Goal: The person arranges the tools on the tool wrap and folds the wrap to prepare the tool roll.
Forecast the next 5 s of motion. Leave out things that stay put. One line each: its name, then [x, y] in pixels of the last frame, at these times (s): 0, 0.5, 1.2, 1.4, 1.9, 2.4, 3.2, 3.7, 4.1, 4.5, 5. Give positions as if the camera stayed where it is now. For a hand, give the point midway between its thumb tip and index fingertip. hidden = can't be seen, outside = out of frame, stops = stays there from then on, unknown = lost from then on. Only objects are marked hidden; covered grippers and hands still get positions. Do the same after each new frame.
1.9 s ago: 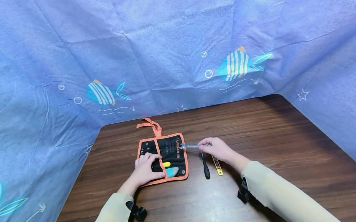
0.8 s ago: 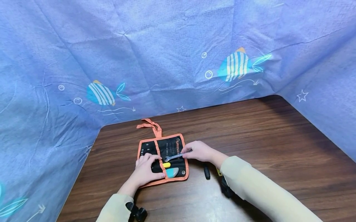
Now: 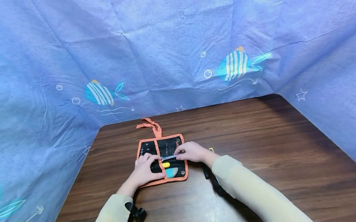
silver open-end wrench: [173, 157] [171, 157] [173, 157] [173, 158] [173, 158] [172, 158] [171, 159] [168, 159] stops
right hand: [175, 158] [170, 159] [178, 159] [182, 159] [184, 159] [181, 159] [181, 160] [176, 160] [171, 161] [168, 161] [168, 161]

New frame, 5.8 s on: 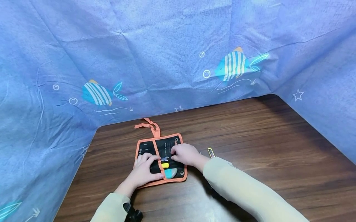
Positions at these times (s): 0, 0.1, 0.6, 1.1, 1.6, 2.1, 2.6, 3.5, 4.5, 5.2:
yellow utility knife with label: [211, 154] [211, 154] [211, 154] [211, 154] [211, 154] [212, 163] [214, 161] [209, 153] [180, 147] [166, 152]
right hand: [171, 158] [172, 157] [183, 148] [195, 144] [207, 148] [211, 155] [215, 159] [215, 156] [183, 149] [171, 153]

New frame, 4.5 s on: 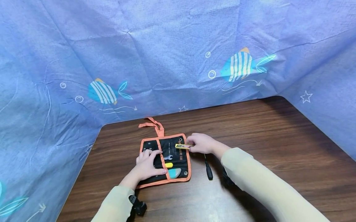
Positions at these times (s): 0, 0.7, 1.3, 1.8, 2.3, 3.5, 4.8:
yellow utility knife with label: [187, 147] [175, 151] [173, 153] stops
right hand: [188, 149] [175, 153] [172, 154] [171, 154] [182, 152] stops

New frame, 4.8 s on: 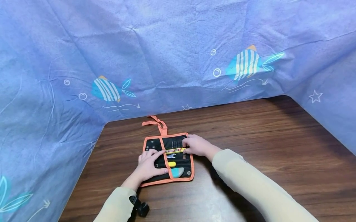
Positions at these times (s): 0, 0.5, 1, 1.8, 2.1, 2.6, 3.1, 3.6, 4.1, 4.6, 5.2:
yellow utility knife with label: [175, 150] [173, 151] [171, 151] [169, 151] stops
right hand: [183, 152] [184, 151] [180, 152] [173, 152] [171, 152] [167, 153] [168, 153] [175, 148] [189, 146] [203, 146] [212, 148]

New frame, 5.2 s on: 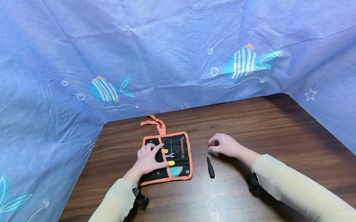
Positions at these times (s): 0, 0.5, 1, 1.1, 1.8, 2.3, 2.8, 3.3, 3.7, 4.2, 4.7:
black-handled screwdriver: [210, 165] [210, 165] [210, 165] [210, 165] [209, 165] [209, 164] [208, 163] [207, 162] [207, 152] [199, 143] [187, 141]
right hand: [210, 147] [211, 157] [214, 164] [213, 165] [212, 168] [211, 166] [208, 165] [213, 165] [214, 155] [204, 145] [192, 142]

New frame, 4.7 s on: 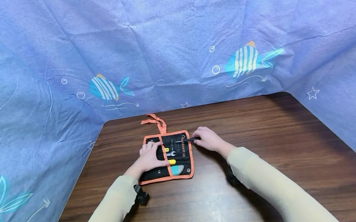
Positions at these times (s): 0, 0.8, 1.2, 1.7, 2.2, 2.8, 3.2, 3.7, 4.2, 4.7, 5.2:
black-handled screwdriver: [188, 140] [176, 141] [173, 142] [172, 142] [171, 142] [169, 142] [168, 143] stops
right hand: [193, 141] [182, 141] [178, 142] [176, 142] [180, 142] [174, 143] [173, 143] [170, 143] [168, 144] stops

